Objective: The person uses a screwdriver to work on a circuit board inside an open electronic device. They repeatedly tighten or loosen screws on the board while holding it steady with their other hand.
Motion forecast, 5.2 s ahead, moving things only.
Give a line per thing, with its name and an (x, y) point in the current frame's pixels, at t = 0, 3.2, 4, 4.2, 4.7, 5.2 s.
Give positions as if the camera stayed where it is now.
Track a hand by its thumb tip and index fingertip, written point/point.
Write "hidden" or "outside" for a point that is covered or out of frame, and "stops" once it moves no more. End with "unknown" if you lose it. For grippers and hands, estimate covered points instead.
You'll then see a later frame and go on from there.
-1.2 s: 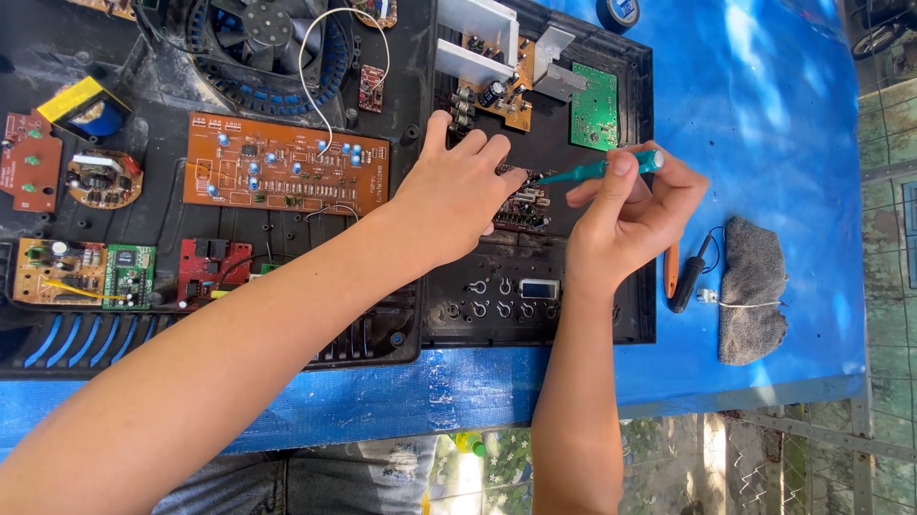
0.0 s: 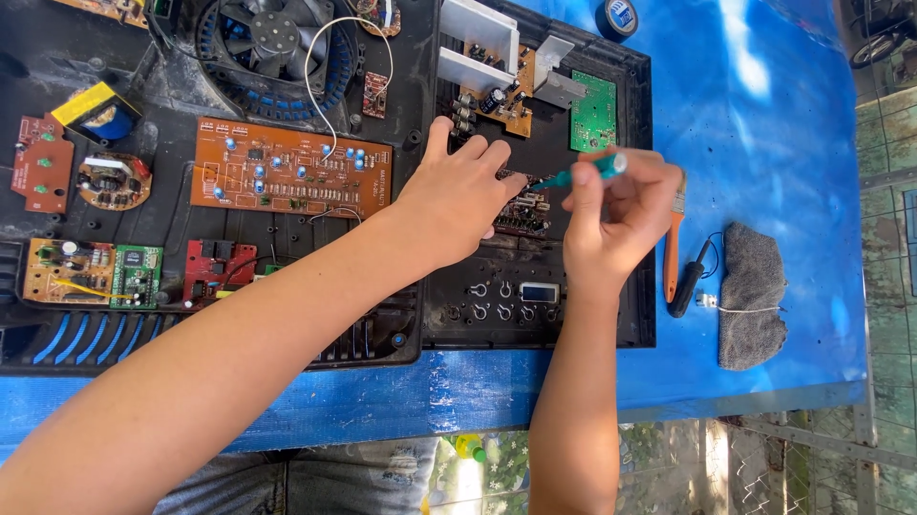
teal screwdriver: (576, 175) (839, 280) (608, 163) (599, 166) (597, 157) (590, 165)
right hand: (587, 161)/(608, 157) outside (653, 151)/(626, 146) (626, 146)/(614, 147) (616, 124)/(630, 127) (598, 159)/(636, 153)

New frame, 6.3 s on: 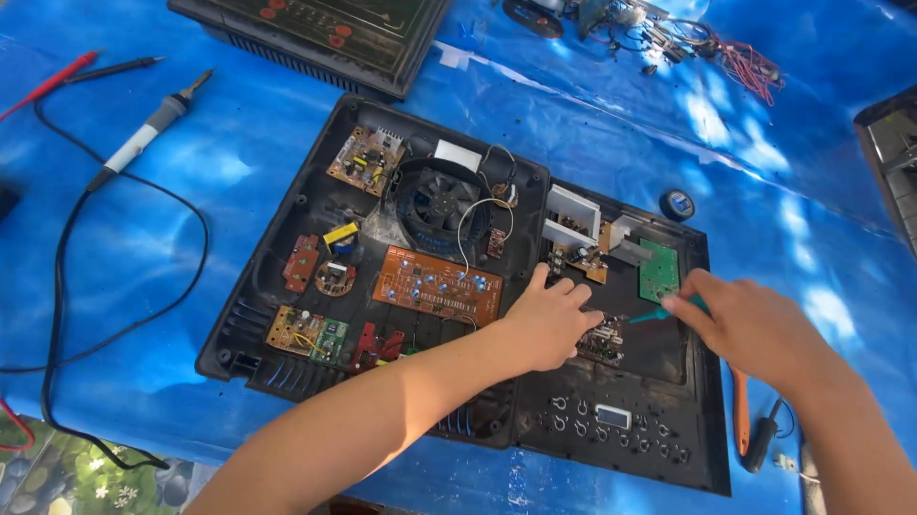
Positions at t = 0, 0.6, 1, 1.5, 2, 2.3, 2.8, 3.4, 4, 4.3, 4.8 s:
right hand: (672, 307)/(686, 314) (663, 312)/(672, 310) (679, 312)/(679, 310) (684, 312)/(683, 316) (688, 313)/(691, 320) (692, 312)/(694, 316) (689, 324)/(693, 318) (676, 318)/(691, 312) (687, 322)/(692, 311) (679, 323)/(689, 307) (678, 313)/(693, 311)

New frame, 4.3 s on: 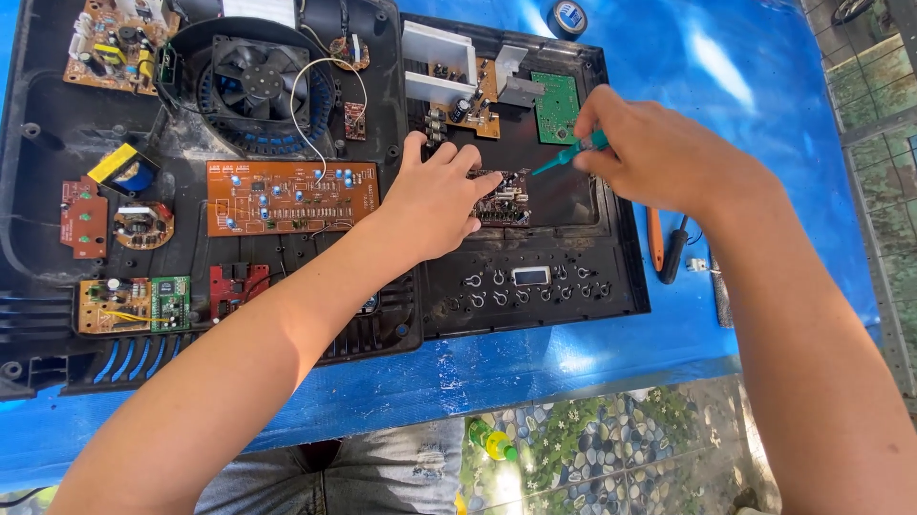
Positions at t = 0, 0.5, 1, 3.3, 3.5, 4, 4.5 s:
teal screwdriver: (567, 154) (562, 154) (565, 153) hidden (604, 151) (564, 131) (544, 148)
right hand: (572, 159)/(582, 137) (569, 147)/(587, 140) (564, 135)/(608, 144) unknown

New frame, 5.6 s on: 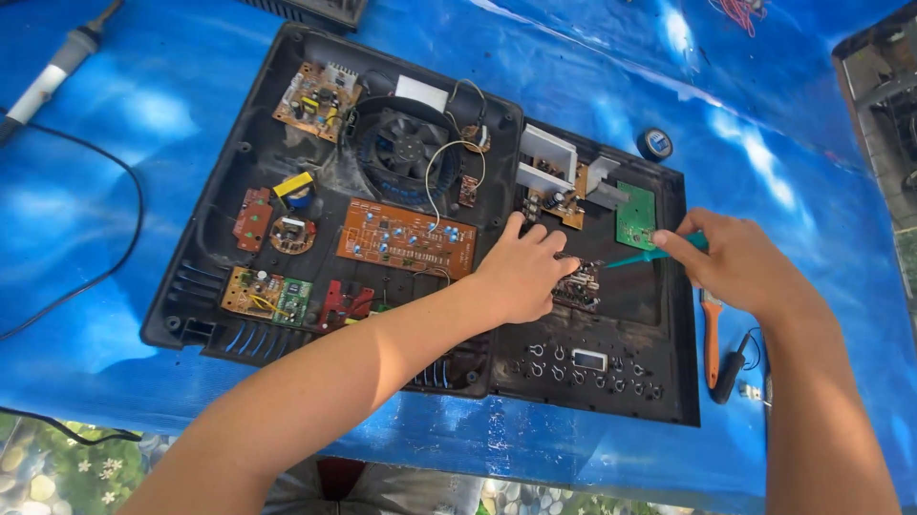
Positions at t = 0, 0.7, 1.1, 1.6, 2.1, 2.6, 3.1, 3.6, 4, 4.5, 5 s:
teal screwdriver: (652, 255) (650, 262) (636, 263) (638, 255) (697, 262) (667, 284) (664, 283) (645, 267) (645, 262) (647, 255) (638, 276)
right hand: (656, 243)/(675, 256) (660, 264)/(663, 263) (650, 261)/(658, 260) (645, 243)/(652, 246) (735, 270)/(711, 274) (711, 278)/(686, 281) (706, 277)/(679, 279) (717, 255)/(670, 253) (669, 254)/(663, 236) (667, 252)/(682, 222) (654, 282)/(669, 263)

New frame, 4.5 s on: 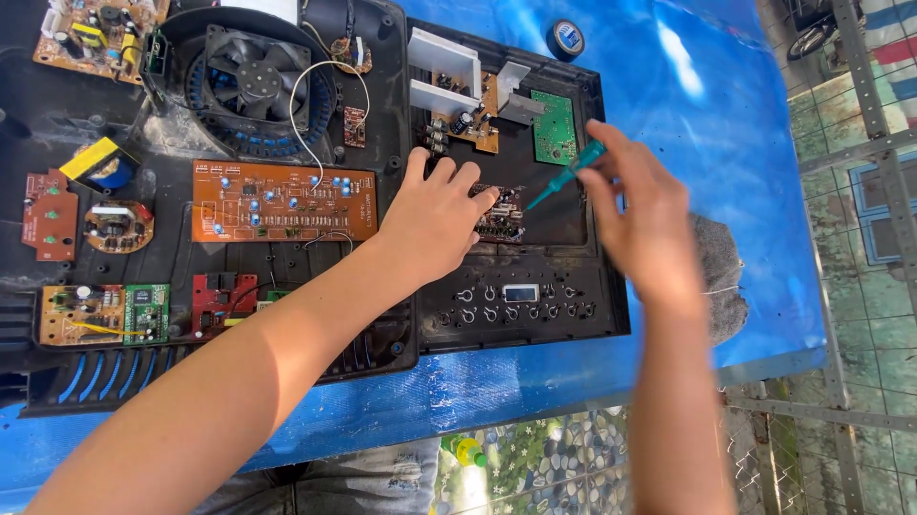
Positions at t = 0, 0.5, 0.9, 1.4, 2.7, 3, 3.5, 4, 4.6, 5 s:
teal screwdriver: (565, 177) (559, 201) (564, 208) (567, 199) (575, 213) (567, 202) stops
right hand: (585, 171)/(598, 133) (575, 205)/(589, 180) (583, 211)/(595, 198) (579, 201)/(590, 195) (605, 227)/(601, 209) (582, 214)/(589, 189) (573, 193)/(592, 199) (582, 212)/(587, 199) (585, 200)/(589, 189) (576, 209)/(581, 196)

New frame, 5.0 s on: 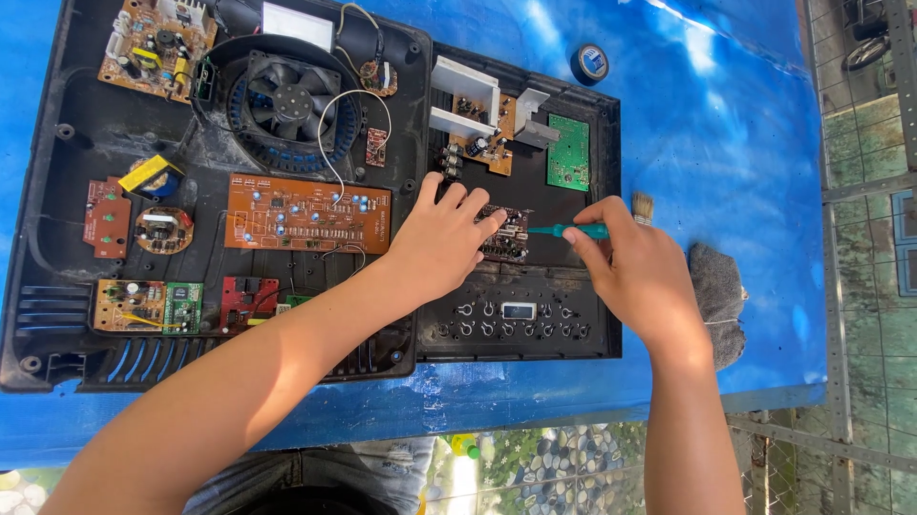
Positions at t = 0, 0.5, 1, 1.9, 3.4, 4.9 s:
teal screwdriver: (566, 230) (571, 232) (565, 226) (549, 260) (607, 242) (562, 233)
left hand: (477, 253)/(489, 223) (478, 252)/(489, 223) (478, 252)/(493, 216) (470, 241)/(463, 222) (478, 257)/(499, 189) (473, 252)/(492, 201)
right hand: (574, 242)/(580, 229) (582, 233)/(590, 231) (572, 224)/(584, 224) (548, 289)/(550, 267) (620, 265)/(625, 255) (569, 224)/(575, 209)

